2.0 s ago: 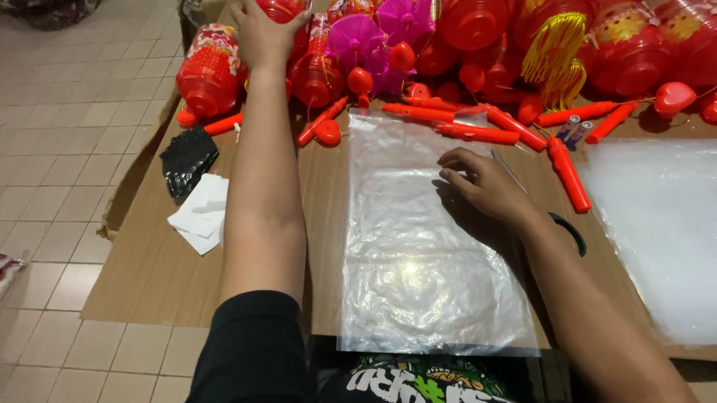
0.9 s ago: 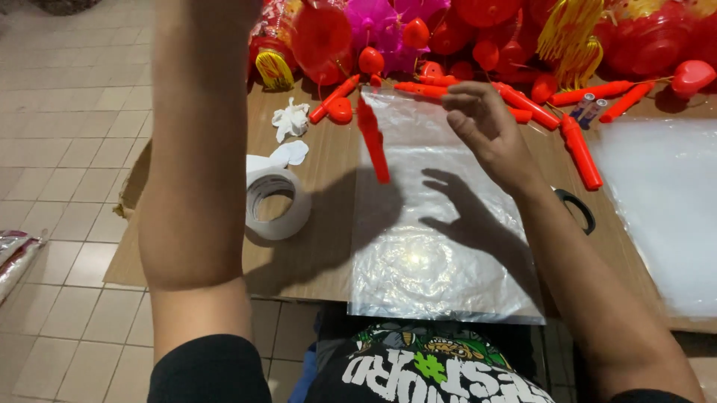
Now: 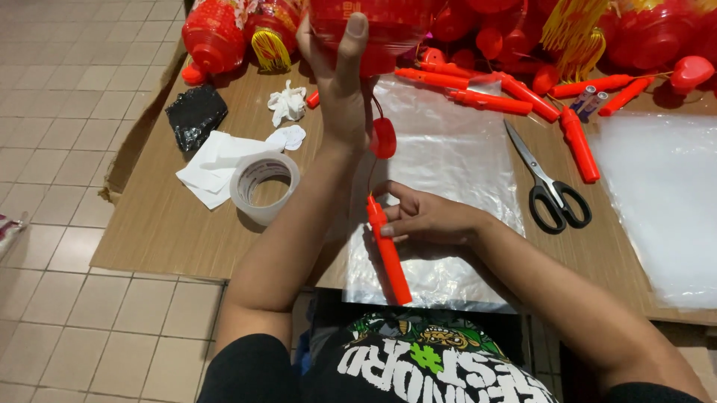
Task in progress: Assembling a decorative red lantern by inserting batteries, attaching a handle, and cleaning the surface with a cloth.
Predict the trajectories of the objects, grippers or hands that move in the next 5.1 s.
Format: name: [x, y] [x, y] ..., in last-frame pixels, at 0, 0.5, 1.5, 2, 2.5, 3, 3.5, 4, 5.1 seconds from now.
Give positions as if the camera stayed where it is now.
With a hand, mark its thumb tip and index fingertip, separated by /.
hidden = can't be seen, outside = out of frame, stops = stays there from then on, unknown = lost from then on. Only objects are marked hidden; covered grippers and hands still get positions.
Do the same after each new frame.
red decorated lantern: [370, 31] [398, 70] [389, 88] stops
red tube lantern handle: [389, 253] [490, 178] [460, 179] [453, 167] [451, 164] [446, 164] [438, 163] [442, 170] [452, 156]
left hand: [357, 30]/[332, 5] [399, 125]/[348, 71] [441, 190]/[439, 173] [427, 156]/[415, 175] [426, 156]/[409, 173] [428, 167]/[422, 153] [422, 158]/[412, 162] [422, 154]/[407, 171] [425, 192]/[420, 171]
right hand: [385, 232]/[368, 207] [463, 169]/[447, 152] [461, 184]/[449, 187] [445, 185]/[440, 163] [445, 180]/[441, 157] [440, 180]/[436, 158] [434, 174]/[427, 159] [428, 187]/[424, 161] [440, 165]/[438, 144]

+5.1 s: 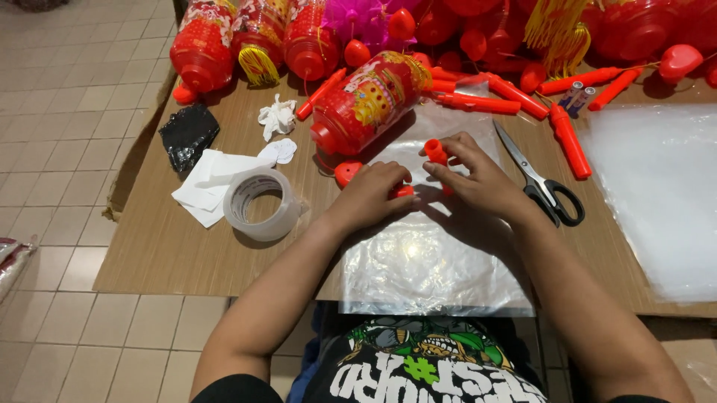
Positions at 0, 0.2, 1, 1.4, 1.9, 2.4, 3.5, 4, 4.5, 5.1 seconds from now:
red tube lantern handle: [439, 163] [421, 176] [415, 166] [418, 167] [419, 172] [421, 171] [446, 151] [434, 163] [432, 165] [427, 168]
blue and white battery: [570, 95] [570, 95] [578, 91] [513, 81] [437, 141] hidden [427, 144] hidden hidden hidden
blue and white battery: [581, 101] [581, 101] [588, 98] [527, 99] [455, 148] [440, 132] hidden hidden hidden hidden
left hand: [416, 199]/[410, 178] [423, 203]/[425, 165] [420, 180]/[414, 179] [425, 182]/[421, 182] [425, 186]/[425, 182] [423, 187]/[424, 183] [407, 172]/[404, 155] [409, 167]/[408, 157] [409, 163]/[410, 161] [404, 161]/[403, 167]
right hand: [428, 172]/[425, 152] [420, 184]/[407, 164] [565, 96]/[572, 84] [520, 86]/[524, 67] [442, 153]/[429, 130] [427, 135]/[428, 108] [434, 167]/[432, 144] [435, 176]/[427, 154] [429, 179]/[422, 157] [426, 180]/[419, 161]

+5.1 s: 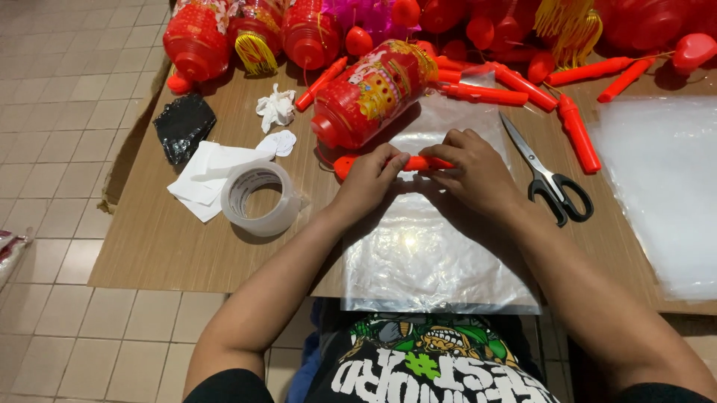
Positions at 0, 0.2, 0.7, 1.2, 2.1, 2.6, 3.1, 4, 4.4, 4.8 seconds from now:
left hand: [409, 156]/[407, 162] [409, 158]/[409, 162] [420, 179]/[421, 168] [417, 177]/[420, 163] [410, 168]/[413, 150] [410, 168]/[413, 153] [410, 167]/[413, 153] [402, 151]/[403, 160] [403, 154]/[408, 157] [408, 158]/[411, 152]
right hand: [430, 175]/[423, 156] [427, 175]/[423, 157] [430, 172]/[423, 180] [442, 174]/[441, 180] [446, 162]/[441, 166] [444, 162]/[442, 170] [438, 167]/[436, 170] [426, 174]/[430, 161] [431, 164]/[432, 181] [436, 155]/[433, 185]

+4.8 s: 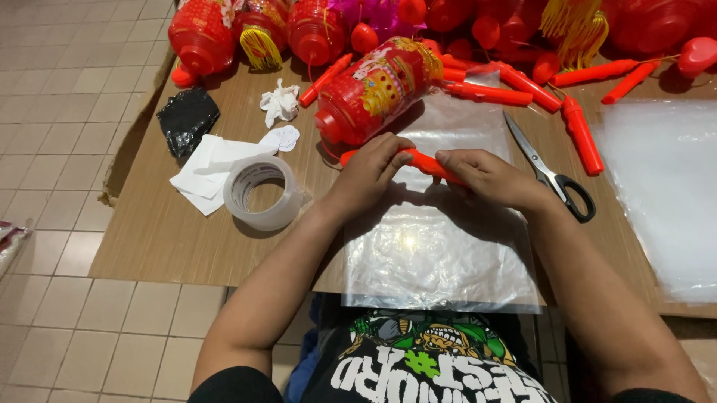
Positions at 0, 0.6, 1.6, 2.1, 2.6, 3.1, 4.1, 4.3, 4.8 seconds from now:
red decorated lantern: [376, 90] [389, 90] [429, 101] [425, 132] [397, 124] [399, 151] [371, 130] [379, 133] [384, 138]
red tube lantern handle: [435, 168] [452, 134] [492, 120] [505, 126] [518, 109] [525, 96] [489, 122] [489, 125] [492, 130]
left hand: [412, 156]/[415, 149] [333, 115]/[340, 95] [391, 149]/[404, 95] [425, 186]/[425, 121] [403, 161]/[352, 82] [360, 101]/[428, 123] [310, 151]/[356, 157] [308, 157]/[355, 162] [342, 98]/[400, 109]
right hand: [439, 153]/[436, 183] [460, 137]/[439, 127] [492, 102]/[484, 105] [502, 98]/[482, 82] [534, 86]/[498, 90] [541, 77]/[505, 85] [491, 106]/[473, 116] [493, 106]/[474, 118] [494, 97]/[476, 124]

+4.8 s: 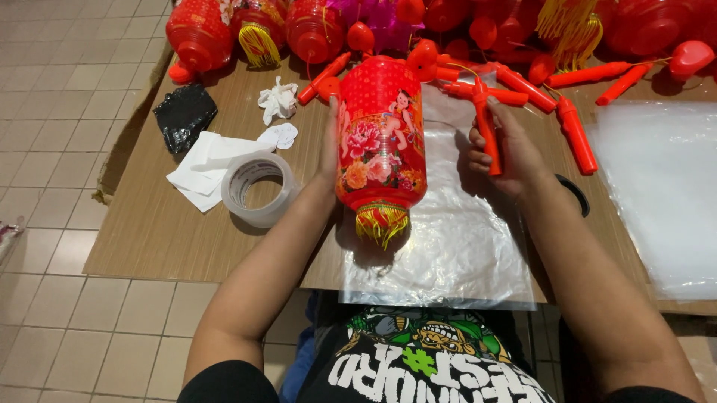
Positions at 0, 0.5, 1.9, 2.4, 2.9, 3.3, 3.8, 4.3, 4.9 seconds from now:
red decorated lantern: [381, 137] [382, 139] [399, 124] [415, 124] [399, 118] [388, 109] [393, 79] stops
red tube lantern handle: [487, 130] [487, 132] [491, 135] [492, 146] [470, 140] [456, 170] [436, 177] [433, 169] [425, 153]
left hand: [339, 95]/[397, 107] [340, 91]/[398, 102] [397, 182]/[348, 94] [408, 169]/[407, 116] [401, 178]/[389, 117] [399, 172]/[400, 130] [427, 184]/[426, 161] [412, 163]/[407, 160] [410, 162]/[401, 149]
right hand: [490, 97]/[472, 123] [485, 99]/[473, 125] [478, 106]/[465, 121] [476, 120]/[471, 124] [449, 138]/[451, 131] [458, 159]/[434, 150] [437, 175]/[422, 192] [426, 182]/[420, 156] [423, 167]/[424, 143]

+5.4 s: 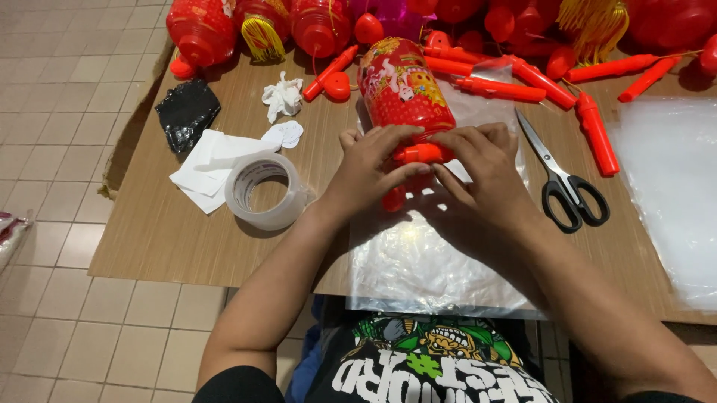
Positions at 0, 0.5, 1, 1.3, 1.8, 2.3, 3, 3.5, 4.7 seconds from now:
red tube lantern handle: [430, 153] [430, 168] [442, 165] [437, 164] [434, 158] [429, 157] [481, 127] [453, 138] [476, 116]
blue and white battery: hidden hidden hidden hidden hidden hidden [454, 118] [409, 161] [404, 175]
left hand: [427, 170]/[420, 137] [418, 153]/[405, 160] [421, 165]/[420, 144] [411, 148]/[397, 166] [426, 169]/[418, 146] [421, 147]/[402, 169] [445, 222]/[432, 193] [358, 119]/[429, 125] [370, 125]/[435, 135]
right hand: [430, 168]/[430, 139] [418, 183]/[424, 156] [433, 175]/[431, 147] [422, 181]/[416, 152] [429, 175]/[427, 148] [420, 174]/[414, 144] [459, 140]/[470, 112] [433, 159]/[426, 142] [455, 139]/[444, 121]

